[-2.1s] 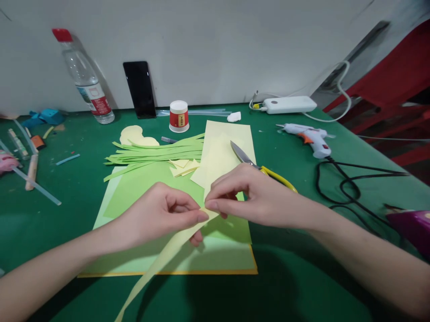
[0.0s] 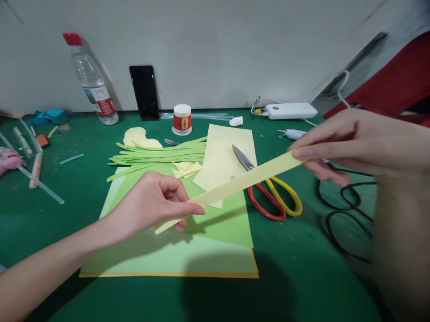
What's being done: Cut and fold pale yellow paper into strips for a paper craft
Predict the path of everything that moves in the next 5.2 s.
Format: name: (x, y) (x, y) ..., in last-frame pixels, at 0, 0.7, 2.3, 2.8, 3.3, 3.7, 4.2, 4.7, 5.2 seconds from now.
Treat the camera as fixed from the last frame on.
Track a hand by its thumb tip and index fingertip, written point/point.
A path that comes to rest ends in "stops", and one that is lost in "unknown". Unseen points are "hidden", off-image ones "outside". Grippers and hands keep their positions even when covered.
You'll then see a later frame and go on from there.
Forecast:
long pale yellow paper strip: (228, 188) (213, 222) (227, 192) (208, 211) (235, 198) (215, 202) (211, 208) (217, 192) (209, 217)
left hand: (208, 213)/(188, 221) (211, 229)/(190, 241) (168, 173)/(167, 177) (200, 213)/(206, 220) (177, 170)/(179, 175) (203, 205)/(207, 220) (198, 207)/(198, 219) (177, 187)/(173, 196) (202, 216)/(205, 225)
right hand: (285, 157)/(298, 180) (224, 218)/(244, 242) (232, 193)/(243, 214) (210, 212)/(226, 234) (235, 197)/(240, 212) (216, 195)/(209, 200) (219, 204)/(216, 211) (235, 192)/(237, 199) (215, 215)/(213, 222)

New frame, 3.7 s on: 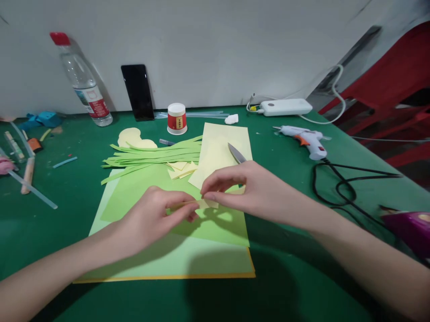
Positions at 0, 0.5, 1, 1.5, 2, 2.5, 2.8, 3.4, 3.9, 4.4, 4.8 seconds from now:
long pale yellow paper strip: (208, 204) (204, 210) (209, 194) (202, 219) (201, 189) (198, 209) (199, 206) (197, 209) (195, 191) (186, 197) (172, 214)
left hand: (197, 207)/(200, 222) (190, 209)/(191, 222) (168, 190)/(165, 199) (196, 218)/(199, 227) (168, 189)/(163, 199) (196, 215)/(192, 219) (195, 218)/(189, 222) (188, 213)/(187, 220) (184, 209)/(187, 195) (180, 204)/(180, 211) (191, 208)/(195, 214)
right hand: (209, 197)/(202, 202) (212, 206)/(208, 213) (228, 193)/(231, 200) (209, 217)/(207, 224) (241, 186)/(242, 192) (201, 206)/(198, 213) (212, 199)/(208, 209) (208, 204)/(204, 214) (221, 186)/(220, 192) (220, 183)/(219, 189) (207, 193)/(201, 196)

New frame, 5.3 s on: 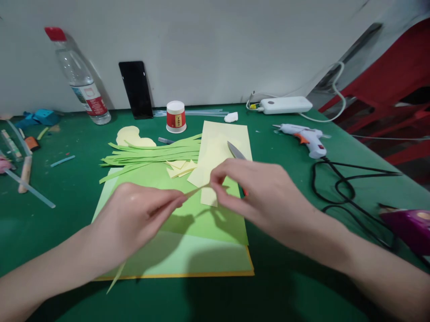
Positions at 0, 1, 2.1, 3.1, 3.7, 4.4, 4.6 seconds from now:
long pale yellow paper strip: (185, 195) (175, 213) (202, 178) (197, 180) (173, 225) (178, 214) (197, 204)
left hand: (183, 203)/(187, 206) (189, 199)/(190, 212) (198, 202)/(196, 174) (194, 192)/(204, 187) (187, 199)/(177, 216) (185, 213)/(216, 199) (194, 218)/(217, 223)
right hand: (218, 184)/(214, 192) (211, 191)/(212, 203) (220, 145)/(226, 157) (197, 191)/(193, 181) (196, 193)/(193, 194) (205, 184)/(209, 193) (217, 159)/(221, 167)

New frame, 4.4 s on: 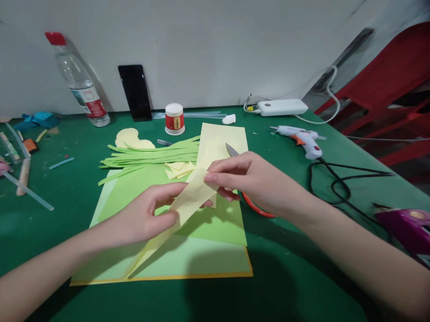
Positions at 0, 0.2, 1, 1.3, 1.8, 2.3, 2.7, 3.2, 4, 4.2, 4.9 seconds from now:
long pale yellow paper strip: (176, 215) (195, 205) (190, 193) (190, 192) (181, 203) (165, 241) (157, 248) (176, 256) (187, 227) (164, 239) (231, 167)
left hand: (183, 214)/(214, 199) (192, 219)/(215, 224) (185, 202)/(195, 183) (183, 199)/(189, 193) (190, 207)/(193, 191) (194, 212)/(200, 224) (194, 213)/(202, 235) (201, 214)/(204, 240) (189, 194)/(203, 204) (203, 206)/(204, 226) (198, 202)/(210, 223)
right hand: (202, 185)/(207, 194) (214, 161)/(218, 169) (196, 198)/(205, 207) (194, 206)/(201, 197) (197, 198)/(199, 202) (194, 203)/(195, 212) (214, 172)/(215, 182) (197, 197)/(198, 210) (213, 163)/(218, 169) (198, 176)/(202, 182) (273, 120)/(277, 122)

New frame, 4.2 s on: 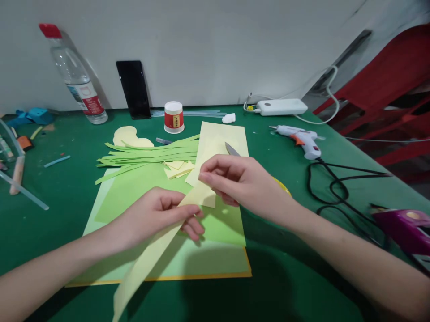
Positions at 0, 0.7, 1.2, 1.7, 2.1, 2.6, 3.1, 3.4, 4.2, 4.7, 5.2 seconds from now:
long pale yellow paper strip: (162, 241) (231, 167) (194, 198) (191, 204) (191, 204) (196, 203) (194, 200) (199, 189) (204, 202) (197, 187) (154, 161)
left hand: (202, 207)/(203, 227) (197, 203)/(210, 224) (194, 206)/(194, 226) (183, 206)/(183, 218) (185, 207)/(185, 214) (187, 200)/(192, 201) (178, 200)/(181, 204) (173, 188)/(173, 193) (191, 206)/(185, 222) (171, 195)/(170, 202) (144, 168)/(141, 178)
right hand: (198, 176)/(201, 183) (273, 119)/(278, 121) (227, 164)/(215, 148) (201, 202)/(192, 202) (197, 202)/(195, 208) (208, 198)/(204, 204) (211, 198)/(208, 206) (231, 189)/(234, 199) (204, 201)/(200, 208) (225, 183)/(223, 191) (255, 136)/(255, 143)

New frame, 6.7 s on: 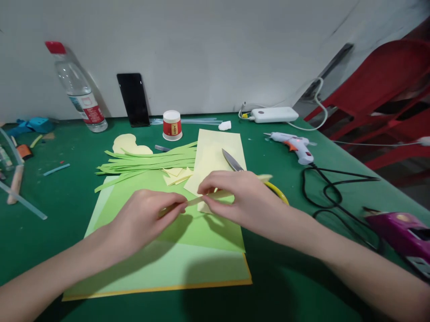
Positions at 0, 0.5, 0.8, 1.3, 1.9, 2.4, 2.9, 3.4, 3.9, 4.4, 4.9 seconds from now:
long pale yellow paper strip: (198, 200) (190, 184) (187, 163) (218, 166) (197, 190) (192, 183) (195, 199) (191, 202) (158, 230) (209, 189) (188, 151)
left hand: (185, 208)/(186, 212) (165, 189)/(167, 192) (142, 171)/(144, 174) (182, 192)/(183, 208) (188, 198)/(181, 221) (169, 182)/(177, 159) (187, 221)/(195, 190) (181, 211)/(204, 200) (193, 219)/(202, 232) (185, 208)/(176, 229) (192, 206)/(196, 191)
right hand: (206, 197)/(202, 202) (222, 181)/(220, 189) (248, 150)/(247, 154) (199, 182)/(189, 177) (202, 177)/(202, 189) (203, 175)/(207, 193) (196, 200)/(202, 217) (200, 202)/(209, 191) (195, 208)/(193, 223) (258, 152)/(259, 157) (241, 151)/(237, 155)

